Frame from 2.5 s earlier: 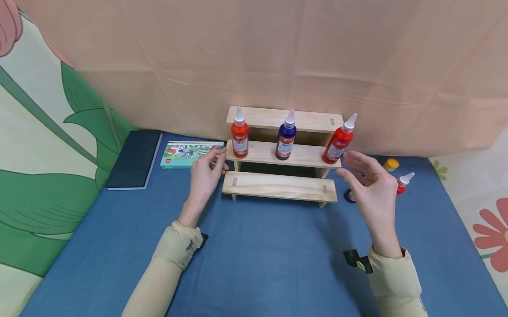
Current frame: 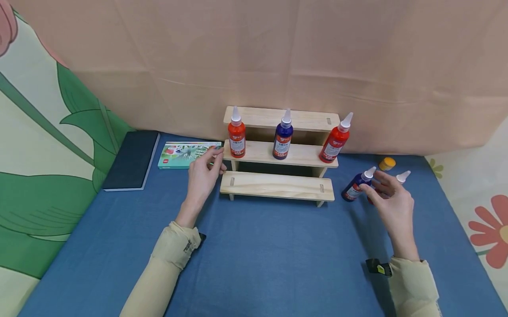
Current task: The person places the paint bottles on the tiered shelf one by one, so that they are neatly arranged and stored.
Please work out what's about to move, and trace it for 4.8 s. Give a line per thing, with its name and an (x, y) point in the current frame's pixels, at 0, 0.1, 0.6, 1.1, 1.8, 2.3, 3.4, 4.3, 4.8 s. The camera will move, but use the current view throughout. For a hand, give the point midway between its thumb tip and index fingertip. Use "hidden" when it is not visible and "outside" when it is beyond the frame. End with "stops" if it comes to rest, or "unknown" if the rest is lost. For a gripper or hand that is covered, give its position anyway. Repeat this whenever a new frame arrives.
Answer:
blue paint bottle: (357, 186) (357, 186) (357, 185) (355, 186) (357, 186) (360, 182) (355, 176) (334, 176) (331, 178)
right hand: (365, 176) (364, 177) (361, 176) (358, 177) (358, 176) (362, 172) (358, 166) (335, 167) (330, 169)

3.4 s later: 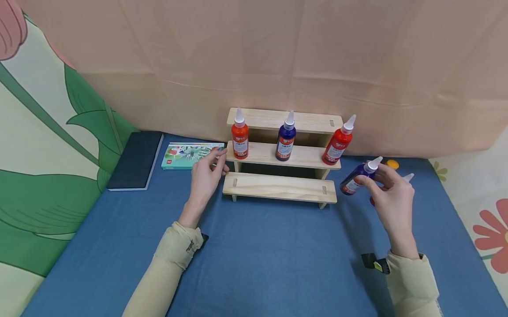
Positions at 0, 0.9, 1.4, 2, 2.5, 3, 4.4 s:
blue paint bottle: (358, 178) (337, 178) (334, 180) stops
right hand: (361, 168) (337, 169) (333, 171) (335, 170) (345, 166) (355, 166) (387, 167)

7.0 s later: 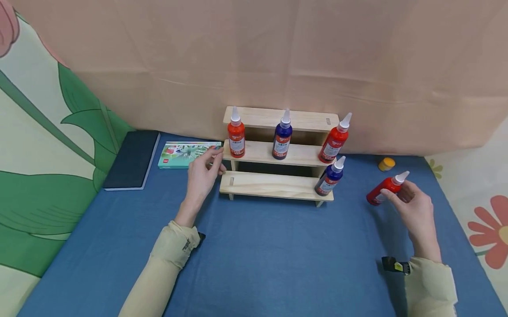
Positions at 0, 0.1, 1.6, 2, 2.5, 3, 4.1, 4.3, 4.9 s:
red paint bottle: (385, 190) (385, 190) (380, 189) (375, 190) (368, 191) (351, 192) (318, 186) (313, 186) (287, 175)
right hand: (385, 182) (385, 183) (382, 181) (379, 180) (373, 179) (358, 180) (324, 175) (318, 176) (291, 167)

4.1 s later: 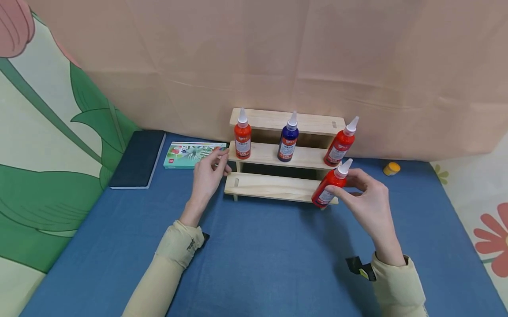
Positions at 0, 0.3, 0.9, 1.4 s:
red paint bottle: (329, 188) (325, 188) (298, 178) (286, 177)
right hand: (330, 178) (324, 179) (297, 169) (282, 170)

